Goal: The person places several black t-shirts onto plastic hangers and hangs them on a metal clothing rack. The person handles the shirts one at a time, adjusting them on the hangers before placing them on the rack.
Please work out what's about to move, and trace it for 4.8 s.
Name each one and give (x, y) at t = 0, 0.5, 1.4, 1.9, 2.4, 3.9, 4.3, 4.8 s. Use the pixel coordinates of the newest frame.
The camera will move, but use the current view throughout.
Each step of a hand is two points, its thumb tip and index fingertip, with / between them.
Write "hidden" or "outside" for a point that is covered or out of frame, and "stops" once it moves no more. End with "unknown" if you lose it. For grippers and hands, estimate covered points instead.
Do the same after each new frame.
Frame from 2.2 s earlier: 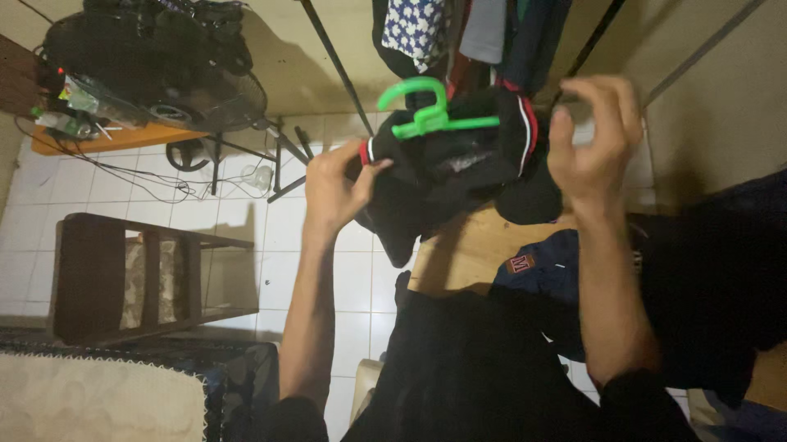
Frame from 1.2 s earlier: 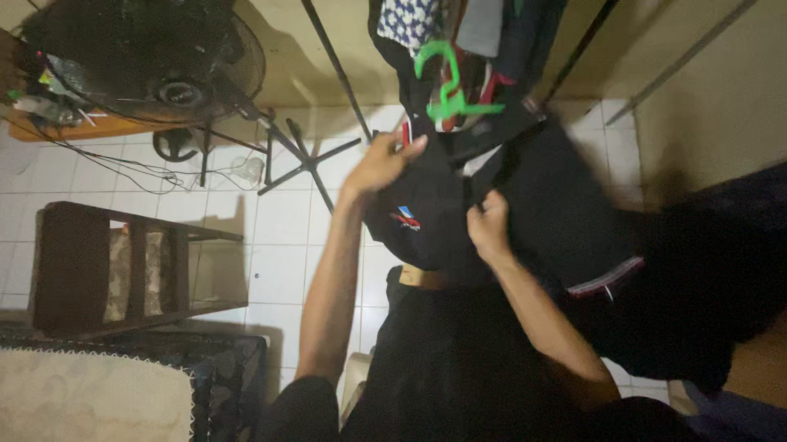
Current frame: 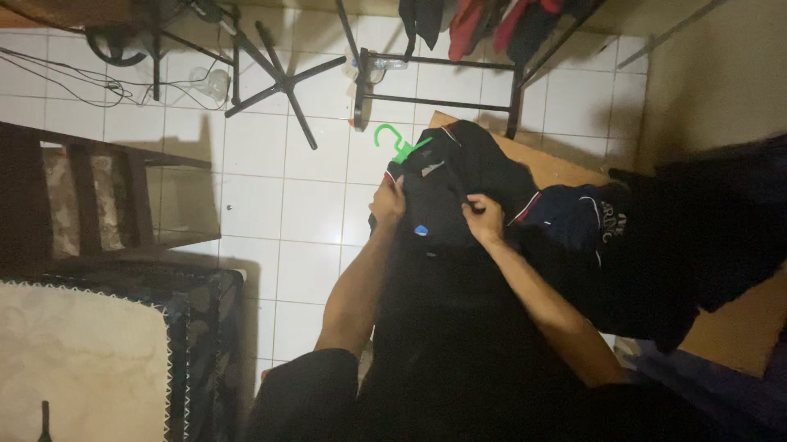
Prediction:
green plastic hanger: (403, 150) (401, 169) stops
left hand: (401, 178)/(394, 182) (446, 212)/(447, 197) (451, 217)/(448, 215) (449, 216)/(448, 218) (452, 216)/(451, 217) (443, 216)/(446, 215) (446, 203)/(444, 223) (453, 205)/(452, 213)
right hand: (463, 204)/(469, 196) (456, 207)/(460, 202) (449, 213)/(451, 205) (448, 216)/(450, 207) (446, 217)/(449, 208) (448, 222)/(449, 213) (449, 224)/(449, 216) (449, 218)/(451, 208)

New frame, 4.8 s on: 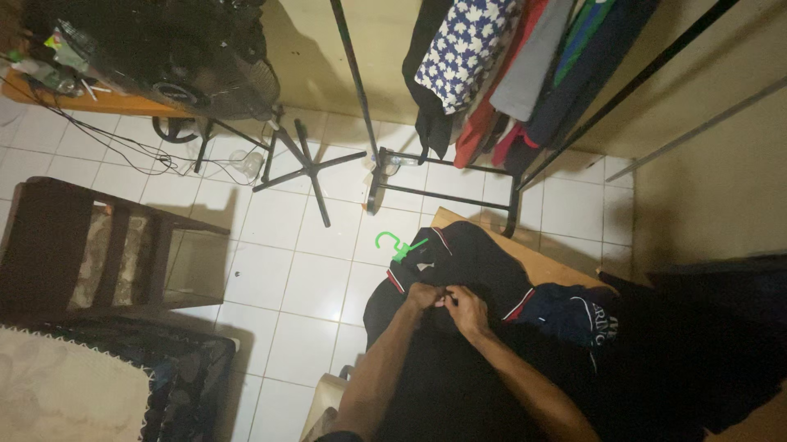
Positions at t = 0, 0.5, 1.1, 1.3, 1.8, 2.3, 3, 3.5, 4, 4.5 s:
left hand: (451, 284)/(450, 292) (446, 287)/(446, 296) (444, 284)/(441, 296) (444, 285)/(442, 295) (440, 288)/(436, 295) (441, 295)/(434, 297) (441, 297)/(437, 299) (426, 293)/(424, 279) (417, 293)/(426, 283) (434, 287)/(431, 287)
right hand: (447, 296)/(449, 287) (449, 294)/(451, 286) (443, 295)/(447, 288) (444, 295)/(446, 290) (445, 296)/(445, 291) (444, 298)/(445, 295) (442, 302)/(446, 292) (452, 298)/(456, 289) (437, 280)/(438, 272) (439, 281)/(444, 276)

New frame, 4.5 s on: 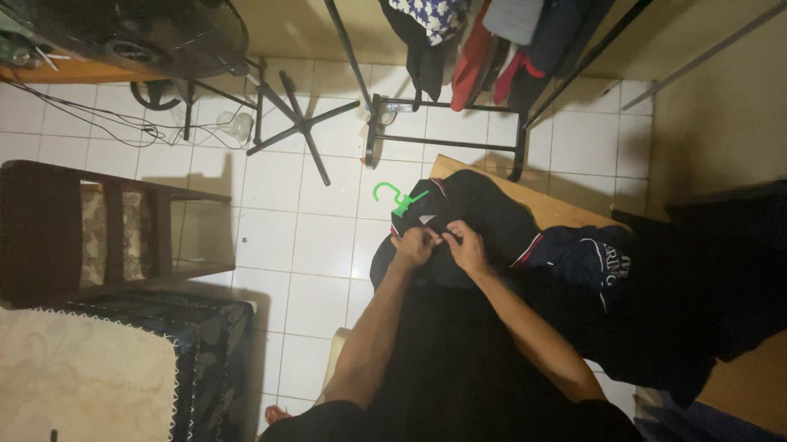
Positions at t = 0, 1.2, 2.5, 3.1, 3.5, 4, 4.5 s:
left hand: (438, 240)/(435, 241) (442, 235)/(433, 226) (441, 237)/(433, 223) (438, 238)/(431, 232) (441, 236)/(436, 232) (437, 238)/(438, 222) (440, 240)/(444, 235)

